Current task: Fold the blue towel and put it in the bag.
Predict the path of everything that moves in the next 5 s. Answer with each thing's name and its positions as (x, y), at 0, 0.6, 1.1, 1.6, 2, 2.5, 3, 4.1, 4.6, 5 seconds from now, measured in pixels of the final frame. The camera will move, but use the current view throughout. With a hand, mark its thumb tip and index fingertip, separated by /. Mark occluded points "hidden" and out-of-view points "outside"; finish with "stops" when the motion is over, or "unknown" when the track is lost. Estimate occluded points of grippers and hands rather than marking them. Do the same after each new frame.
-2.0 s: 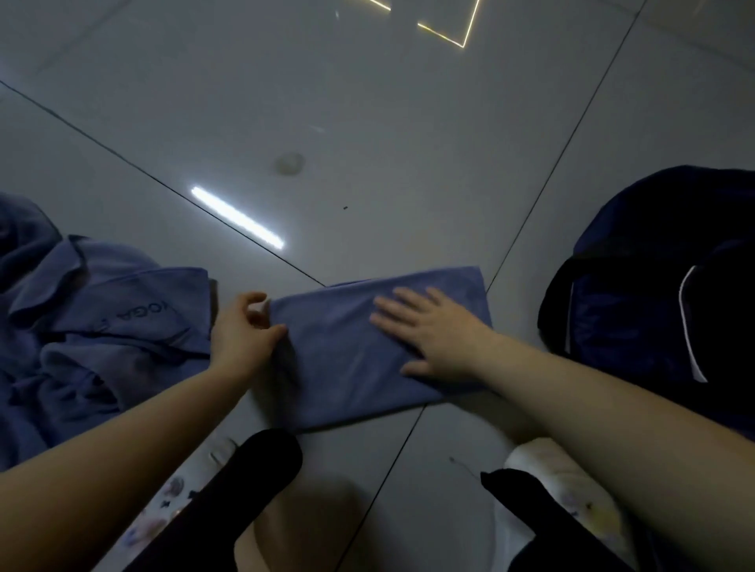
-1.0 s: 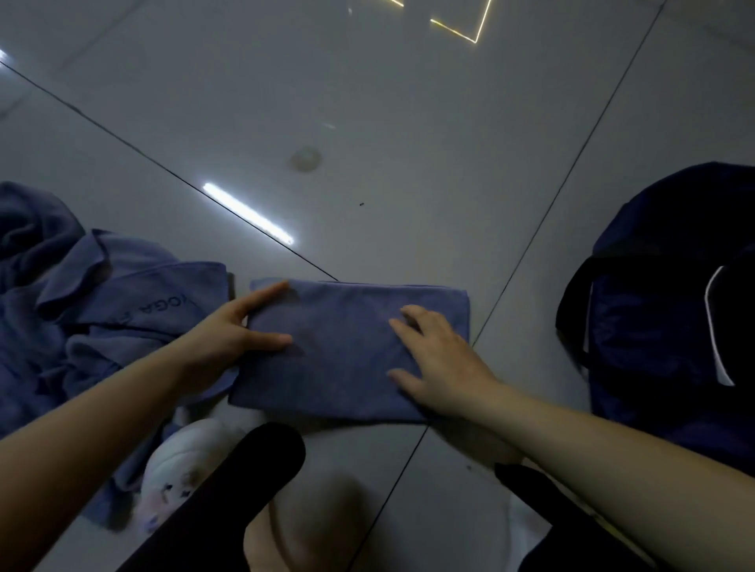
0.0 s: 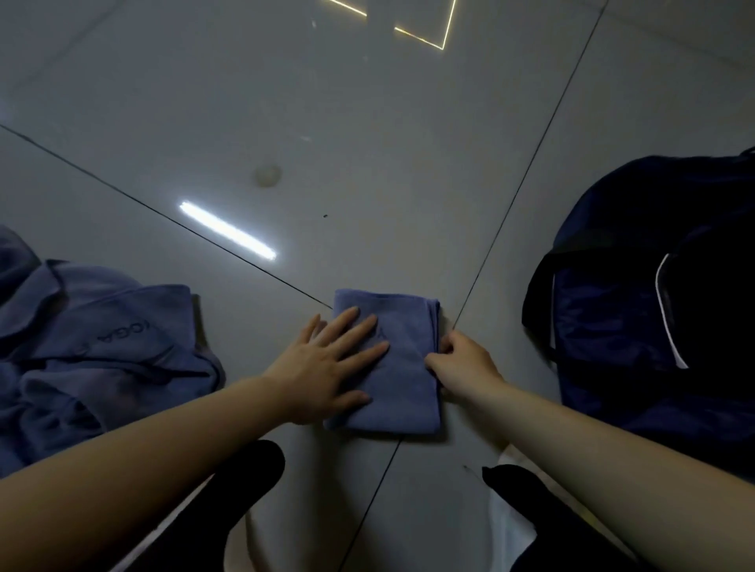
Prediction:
blue yoga towel: (387, 362) (391, 365) (409, 363) (399, 330) (430, 326) (625, 387) outside outside (739, 344) outside
navy duffel bag: (661, 295) (661, 295) (661, 295) (661, 295) (661, 295) (661, 295) (661, 295) outside outside (754, 371)
left hand: (366, 395)/(374, 343) (357, 394)/(383, 345) (377, 348)/(362, 325) (381, 316)/(367, 312) (411, 309)/(399, 277) (602, 396)/(609, 264) (711, 437)/outside (690, 370)/(697, 382) (649, 410)/(667, 426) (664, 364)/(666, 329)
right hand: (427, 359)/(437, 355) (424, 355)/(429, 337) (439, 355)/(436, 333) (417, 321)/(425, 317) (441, 329)/(451, 292) (658, 373)/(647, 328) (748, 340)/(722, 307) outside (706, 368)/(738, 310) outside/(726, 332)

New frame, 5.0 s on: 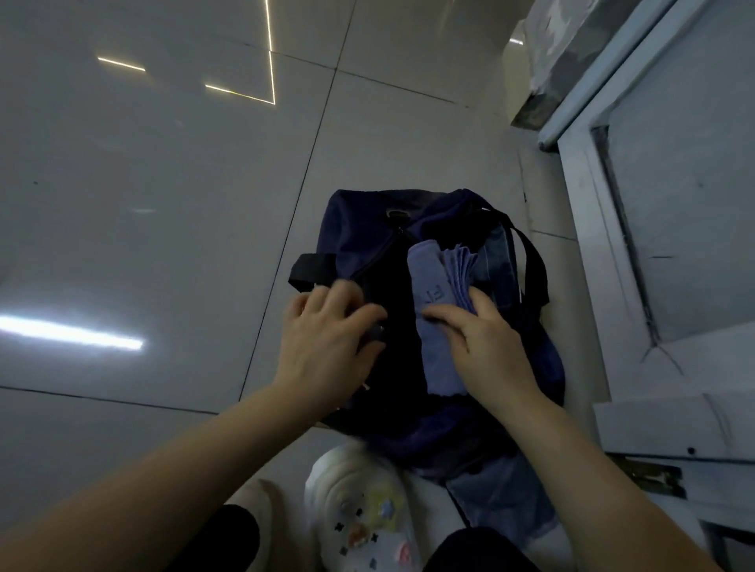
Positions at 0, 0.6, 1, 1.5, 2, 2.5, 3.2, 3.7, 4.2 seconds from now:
blue yoga towel: (442, 313) (434, 334) (377, 359) (404, 372) (401, 373) (398, 374) (400, 354) (415, 360) (464, 318)
navy duffel bag: (431, 330) (423, 335) (410, 345) (420, 346) (421, 350) (419, 347) (410, 345) (413, 346) (463, 314)
left hand: (383, 346)/(378, 316) (334, 372)/(327, 338) (277, 404)/(266, 318) (330, 429)/(306, 325) (323, 447)/(300, 342) (307, 437)/(288, 336) (302, 409)/(290, 322) (375, 377)/(383, 377) (429, 316)/(425, 323)
right hand: (439, 316)/(424, 305) (421, 390)/(412, 325) (356, 394)/(350, 350) (418, 409)/(404, 361) (418, 471)/(393, 416) (407, 409)/(384, 403) (364, 419)/(355, 347) (417, 388)/(409, 324) (491, 322)/(488, 302)

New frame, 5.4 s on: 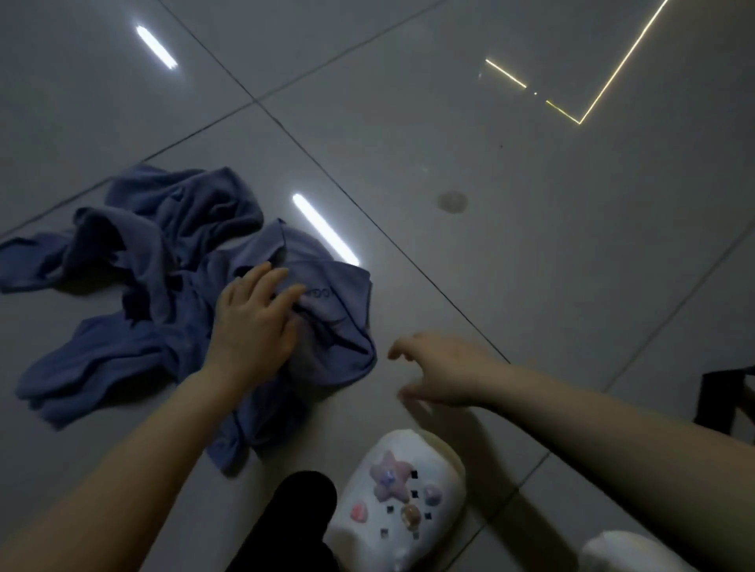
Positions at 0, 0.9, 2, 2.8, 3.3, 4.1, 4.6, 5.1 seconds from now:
right hand: (395, 387)/(385, 346) (328, 317)/(342, 316) unknown

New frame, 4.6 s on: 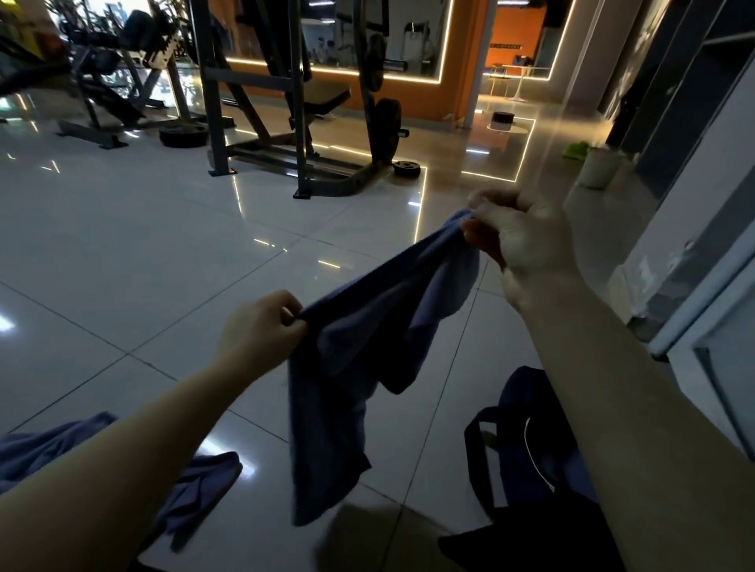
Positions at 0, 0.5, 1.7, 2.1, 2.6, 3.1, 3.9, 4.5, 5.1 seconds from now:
blue yoga towel: (360, 342) (344, 347) (361, 376) (378, 433) (357, 416) (338, 380) (318, 373) (358, 362) (367, 364)
left hand: (301, 321)/(303, 314) (274, 289)/(258, 284) (218, 358)/(244, 343) (336, 293)/(337, 256) (351, 303)/(355, 300) (318, 299)/(315, 288) (259, 237)/(255, 229) (245, 219)/(242, 219) (229, 237)/(225, 239)
right hand: (470, 200)/(475, 193) (456, 302)/(468, 313) (463, 275)/(491, 288) (377, 292)/(383, 288) (335, 284)/(348, 279) (374, 266)/(375, 267) (377, 314)/(378, 311) (484, 247)/(475, 252) (503, 240)/(498, 247)

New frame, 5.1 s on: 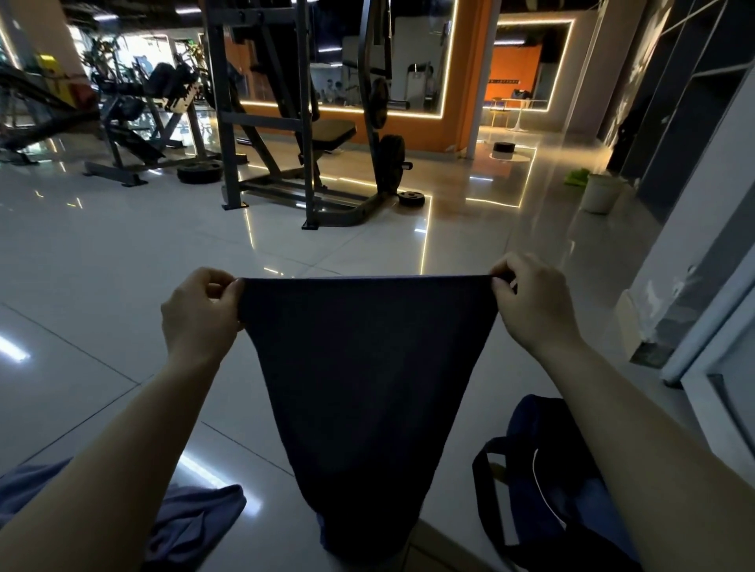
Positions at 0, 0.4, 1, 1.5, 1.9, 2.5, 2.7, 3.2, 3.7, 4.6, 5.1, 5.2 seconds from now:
blue yoga towel: (368, 395) (377, 383) (407, 392) (426, 534) (386, 468) (356, 424) (350, 416) (351, 447) (354, 470) (353, 475) (348, 465) (348, 468)
left hand: (239, 275)/(235, 277) (249, 273)/(233, 277) (254, 268)/(257, 266) (77, 77)/(93, 100) (148, 138)/(156, 150) (286, 279)/(286, 286) (293, 283)/(293, 287) (294, 389)/(299, 387) (285, 496)/(288, 494) (271, 558)/(283, 546) (268, 520)/(272, 515) (272, 525)/(268, 532)
right hand: (496, 273)/(492, 280) (495, 259)/(493, 263) (571, 237)/(564, 229) outside (681, 217)/(683, 214) (454, 304)/(454, 303) (452, 311)/(449, 307) (430, 409)/(428, 406) (422, 504)/(410, 495) (428, 539)/(418, 530) (430, 502)/(426, 497) (429, 530)/(424, 522)

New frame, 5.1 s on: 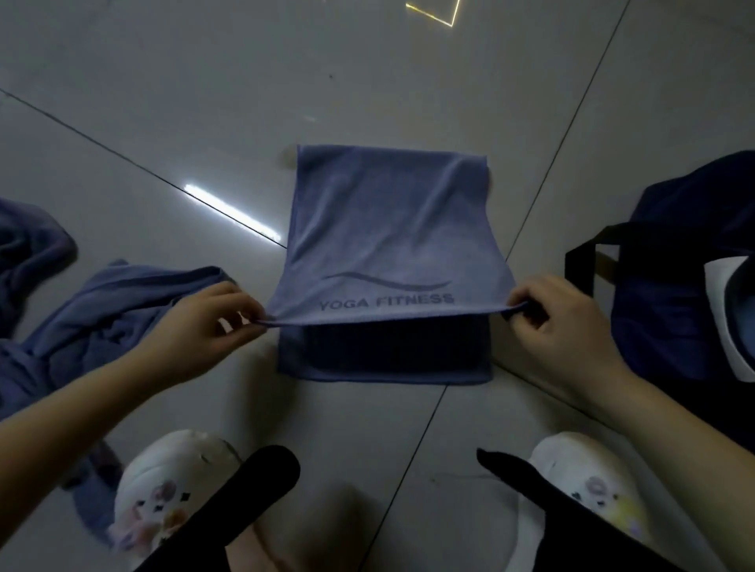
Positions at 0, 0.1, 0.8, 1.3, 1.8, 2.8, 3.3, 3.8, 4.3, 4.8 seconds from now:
blue yoga towel: (389, 259) (387, 260) (387, 270) (387, 271) (388, 263) (388, 257) (389, 259) (395, 261) (454, 229) hidden
left hand: (265, 332)/(269, 326) (272, 337)/(269, 339) (278, 381)/(288, 372) (269, 389)/(289, 368) (275, 384)/(278, 372) (296, 317)/(287, 307) (293, 315)/(285, 315) (287, 299)/(284, 294) (119, 102)/(145, 87) unknown
right hand: (517, 316)/(514, 312) (505, 345)/(501, 338) (477, 374)/(487, 374) (501, 392)/(498, 382) (489, 355)/(489, 349) (480, 355)/(486, 338) (487, 345)/(486, 343) (500, 332)/(508, 341) outside unknown

